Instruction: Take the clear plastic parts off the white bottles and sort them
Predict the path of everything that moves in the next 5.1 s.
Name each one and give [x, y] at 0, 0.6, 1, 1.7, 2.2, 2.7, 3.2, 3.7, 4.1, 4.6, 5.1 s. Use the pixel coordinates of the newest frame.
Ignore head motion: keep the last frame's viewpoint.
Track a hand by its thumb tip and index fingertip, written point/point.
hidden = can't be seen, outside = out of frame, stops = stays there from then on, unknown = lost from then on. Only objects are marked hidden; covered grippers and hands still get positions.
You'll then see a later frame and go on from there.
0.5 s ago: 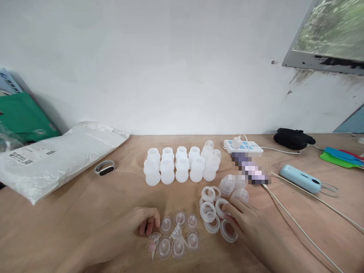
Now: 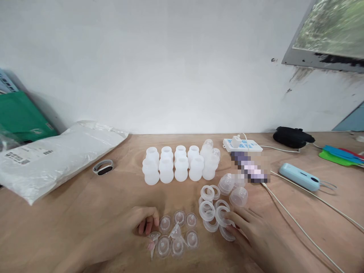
white plastic bottle: [210, 168] [210, 167] [212, 168] [189, 199] [172, 224] [168, 222] [155, 202] [159, 205] [160, 206] [174, 223] [167, 211]
clear dome cap: [216, 154] [216, 153] [226, 157] [228, 180] [213, 204] [234, 188] [241, 179] stops
clear screw ring: [214, 159] [214, 159] [219, 161] [215, 187] [200, 211] [196, 212] [180, 184] [184, 189] [184, 190] [200, 208] [196, 207]
clear silicone nipple: hidden hidden hidden [226, 182] [211, 206] [208, 209] [188, 178] [193, 182] [193, 183] [210, 202] [207, 209]
clear silicone nipple: [153, 240] [153, 237] [154, 234] [154, 229] stops
right hand: [230, 223]/[224, 223] [216, 158]/[215, 150] [219, 159]/[221, 152] [223, 179]/[223, 174] [200, 201]/[206, 203] [226, 185]/[228, 188] [232, 180]/[248, 181] [231, 182]/[239, 184] [239, 179]/[243, 182] [198, 203]/[196, 202] [195, 225]/[190, 200]

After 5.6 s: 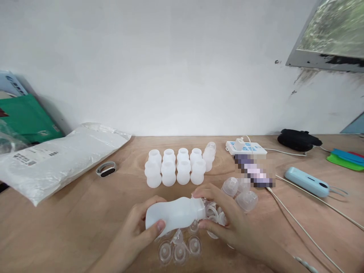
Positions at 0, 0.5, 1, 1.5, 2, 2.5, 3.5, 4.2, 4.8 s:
white plastic bottle: [170, 215] [171, 215] [171, 213] [168, 209] [182, 208] [225, 160] [213, 170] stops
clear screw ring: [199, 210] [199, 210] [198, 205] [212, 201] [209, 218] [243, 163] [199, 214] [203, 231] [233, 186]
clear silicone nipple: [210, 211] [209, 212] [208, 204] [222, 201] [221, 219] [218, 219] [213, 220] [219, 233] [192, 207]
left hand: [170, 217]/[173, 216] [156, 202]/[165, 204] [161, 204]/[167, 206] [153, 200]/[162, 199] [165, 222]/[172, 196] [161, 204]/[168, 193] [191, 212]/[192, 217] [217, 226]/[202, 238] [190, 204]/[182, 217]
right hand: [198, 225]/[192, 202] [204, 219]/[197, 211] [197, 246]/[196, 191] [209, 213]/[206, 191] [202, 225]/[200, 204] [233, 167]/[235, 163] [201, 226]/[201, 214] [197, 248]/[204, 225] [239, 188]/[228, 180]

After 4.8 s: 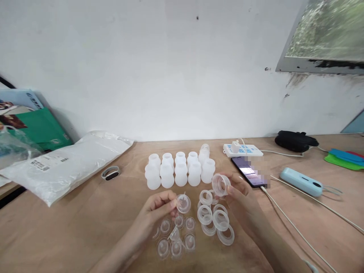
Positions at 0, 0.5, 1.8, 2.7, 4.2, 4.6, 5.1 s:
white plastic bottle: [203, 158] [203, 158] [203, 158] [206, 157] [161, 193] [171, 207] [171, 215]
clear dome cap: [205, 149] [205, 149] [205, 149] [212, 145] [234, 181] [223, 183] [223, 183]
clear screw ring: [221, 184] [206, 199] stops
clear screw ring: [204, 154] [204, 154] [204, 154] [208, 152] [179, 184] [192, 199] [196, 211]
clear silicone nipple: [183, 202] [165, 189] [167, 212] [169, 216] stops
clear silicone nipple: hidden hidden hidden hidden [186, 181] [203, 200] [207, 213]
left hand: [182, 200]/[176, 213] [164, 189]/[162, 197] [164, 207]/[165, 212] [164, 196]/[169, 199] [160, 193]/[157, 192] [174, 216]/[169, 198] [174, 226]/[170, 206]
right hand: [224, 186]/[217, 180] [219, 210]/[205, 204] [216, 186]/[211, 189] [211, 146]/[213, 143] [228, 178]/[230, 173] [204, 202]/[199, 187] [195, 228]/[190, 203]

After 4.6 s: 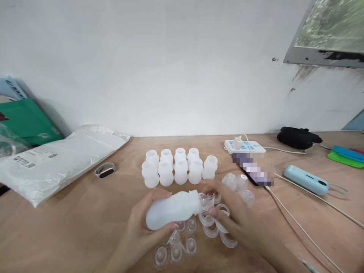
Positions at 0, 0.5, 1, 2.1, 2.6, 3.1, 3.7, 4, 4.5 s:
white plastic bottle: [170, 210] [171, 221] [171, 215] [171, 216] [166, 205] [203, 177] [209, 169] [208, 165] [207, 171]
clear screw ring: [195, 202] [200, 217] [198, 211] [199, 210] [203, 224] [227, 192] [219, 174] [215, 172] [195, 200]
clear silicone nipple: [206, 201] [211, 217] [208, 211] [210, 210] [214, 221] [239, 192] [222, 175] [218, 172] [207, 201]
left hand: [173, 219]/[168, 199] [173, 230]/[169, 208] [174, 221]/[170, 206] [174, 222]/[170, 205] [168, 212]/[162, 197] [161, 223]/[159, 185] [156, 221]/[158, 191] [157, 221]/[161, 192] [167, 215]/[175, 212]
right hand: [208, 204]/[202, 187] [199, 236]/[192, 206] [197, 218]/[194, 208] [197, 219]/[192, 196] [203, 243]/[196, 199] [223, 195]/[222, 178] [215, 179]/[220, 179] [211, 175]/[215, 175] [195, 210]/[200, 197]

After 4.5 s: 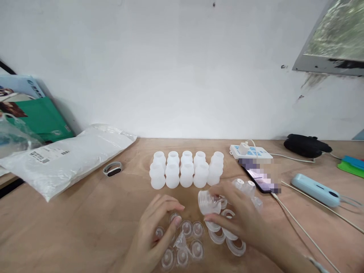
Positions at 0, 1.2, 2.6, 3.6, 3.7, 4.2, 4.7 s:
clear screw ring: [206, 203] [193, 244] [229, 204] [230, 210] stops
clear silicone nipple: [217, 205] [200, 245] [183, 216] [165, 215] [165, 221] stops
left hand: [176, 216]/[184, 214] [197, 240]/[182, 254] [178, 213]/[173, 228] [164, 207]/[163, 215] [164, 213]/[161, 222] [154, 216]/[153, 222] [157, 206]/[155, 215]
right hand: [205, 213]/[210, 200] outside/[187, 237] [240, 202]/[227, 206] [235, 186]/[222, 188] [235, 185]/[222, 186] [234, 181]/[226, 184] [247, 165]/[245, 168]

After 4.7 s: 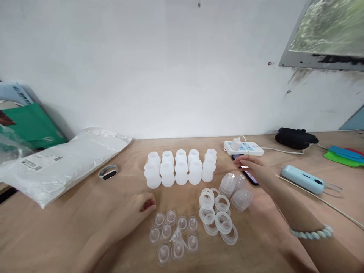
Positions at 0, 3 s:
left hand: [153, 205]/[152, 214] [166, 197]/[159, 206]

